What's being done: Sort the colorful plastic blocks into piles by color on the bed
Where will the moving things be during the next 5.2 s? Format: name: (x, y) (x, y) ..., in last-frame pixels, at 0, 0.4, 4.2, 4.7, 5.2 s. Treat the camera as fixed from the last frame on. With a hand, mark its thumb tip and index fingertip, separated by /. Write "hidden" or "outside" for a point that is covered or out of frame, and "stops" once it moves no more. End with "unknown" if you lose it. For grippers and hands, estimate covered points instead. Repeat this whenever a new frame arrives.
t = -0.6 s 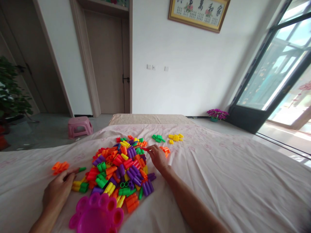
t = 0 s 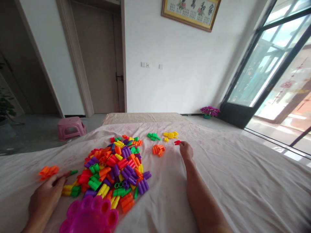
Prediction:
right hand: (181, 144)/(179, 143) (183, 148)/(181, 145) (141, 158)/(138, 156) (144, 153)/(144, 152) (140, 149)/(135, 142)

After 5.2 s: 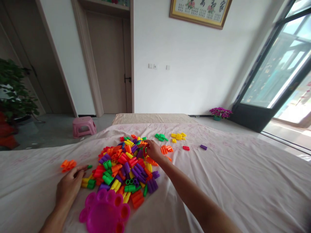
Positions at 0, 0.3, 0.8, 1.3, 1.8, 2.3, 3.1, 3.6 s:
red square magnetic tile: hidden (141, 144) (135, 141) (73, 162) (46, 184) (43, 201) stops
blue square magnetic tile: hidden hidden hidden hidden hidden (97, 151) (70, 188) (70, 188)
left hand: (84, 170)/(86, 167) (84, 170)/(87, 167) (83, 170)/(87, 166) (70, 165)/(80, 159) (86, 167)/(86, 163) (67, 170)/(69, 166) (111, 171)/(117, 161) (128, 157)/(130, 156)
right hand: (148, 150)/(143, 142) (146, 144)/(141, 143) (143, 140)/(139, 140) (106, 155)/(104, 152) (119, 141)/(121, 142) (107, 144)/(105, 141) (140, 164)/(139, 164) (144, 163)/(140, 164)

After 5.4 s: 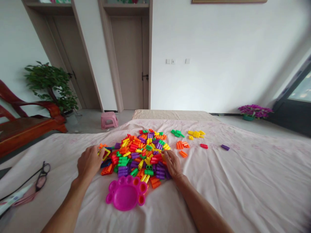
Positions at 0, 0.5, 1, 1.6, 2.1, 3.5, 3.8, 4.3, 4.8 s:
pink paw-shaped plate: (126, 194) (126, 194) (126, 194) (115, 188) (105, 170) (102, 173) stops
left hand: (105, 149)/(103, 148) (160, 199)/(162, 184) (139, 152)/(144, 145) (118, 175)/(123, 168) (107, 159)/(110, 153) (143, 154)/(145, 151) (149, 161)/(153, 159) (148, 160)/(149, 148) (147, 159)/(148, 154)
right hand: (165, 151)/(161, 154) (166, 152)/(161, 152) (169, 151)/(162, 149) (169, 149)/(164, 149) (169, 150)/(164, 150) (165, 151)/(164, 146) (163, 154)/(161, 146) (163, 151)/(160, 150) (159, 152)/(158, 151)

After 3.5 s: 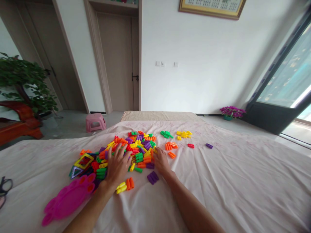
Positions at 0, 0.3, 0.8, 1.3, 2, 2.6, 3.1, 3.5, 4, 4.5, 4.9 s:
orange plastic block: hidden hidden (136, 154) (136, 160) (83, 152) (89, 151) stops
orange plastic block: hidden (151, 152) (146, 153) (148, 156) (174, 146) stops
yellow plastic block: hidden hidden hidden (151, 161) (151, 161) (150, 159) (158, 151) (166, 145) (185, 137) stops
left hand: (130, 157)/(133, 154) (137, 165)/(141, 163) (136, 163)/(137, 152) (135, 163)/(136, 157) (96, 152)/(97, 148) (102, 156)/(104, 151) stops
right hand: (153, 153)/(153, 148) (152, 156)/(150, 148) (151, 153)/(149, 152) (148, 155)/(147, 153) (176, 145)/(175, 144) (152, 157)/(151, 155) (158, 152)/(158, 147) (167, 144)/(167, 141) (184, 138)/(185, 135) (175, 137)/(173, 135) (150, 154)/(153, 151)

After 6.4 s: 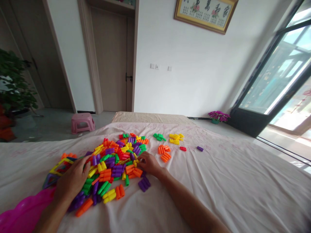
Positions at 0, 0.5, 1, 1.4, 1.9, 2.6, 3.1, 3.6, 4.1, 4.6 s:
small yellow plastic block: (137, 162) (162, 141) (175, 139) (175, 139) hidden hidden hidden hidden hidden hidden
small red plastic block: hidden (138, 161) (138, 161) (138, 161) (141, 157) (182, 149) stops
orange plastic block: (138, 172) (138, 172) (138, 172) (138, 172) (138, 172) (138, 172) (138, 172) (138, 172) (154, 155) (165, 155)
left hand: (88, 162)/(91, 157) (89, 162)/(90, 157) (89, 163)/(90, 157) (88, 162)/(89, 157) (88, 162)/(90, 157) (88, 163)/(90, 157) (88, 162)/(90, 157) (88, 162)/(90, 157) (88, 163)/(90, 157) (86, 162)/(84, 157)
right hand: (138, 164)/(137, 162) (161, 143)/(161, 145) (173, 139)/(175, 138) (145, 156)/(144, 154) (143, 158)/(142, 157) (183, 149)/(182, 147) (145, 163)/(144, 163) (141, 176)/(140, 171) (155, 154)/(156, 154) (149, 157)/(147, 156)

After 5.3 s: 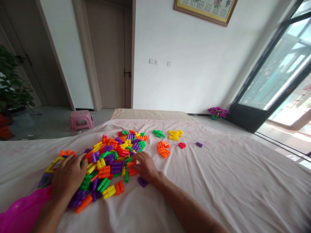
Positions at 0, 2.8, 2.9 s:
orange plastic block: (131, 164) (165, 150) (165, 150)
right hand: (131, 164)/(132, 162) (192, 145)/(192, 141) (185, 141)/(185, 139)

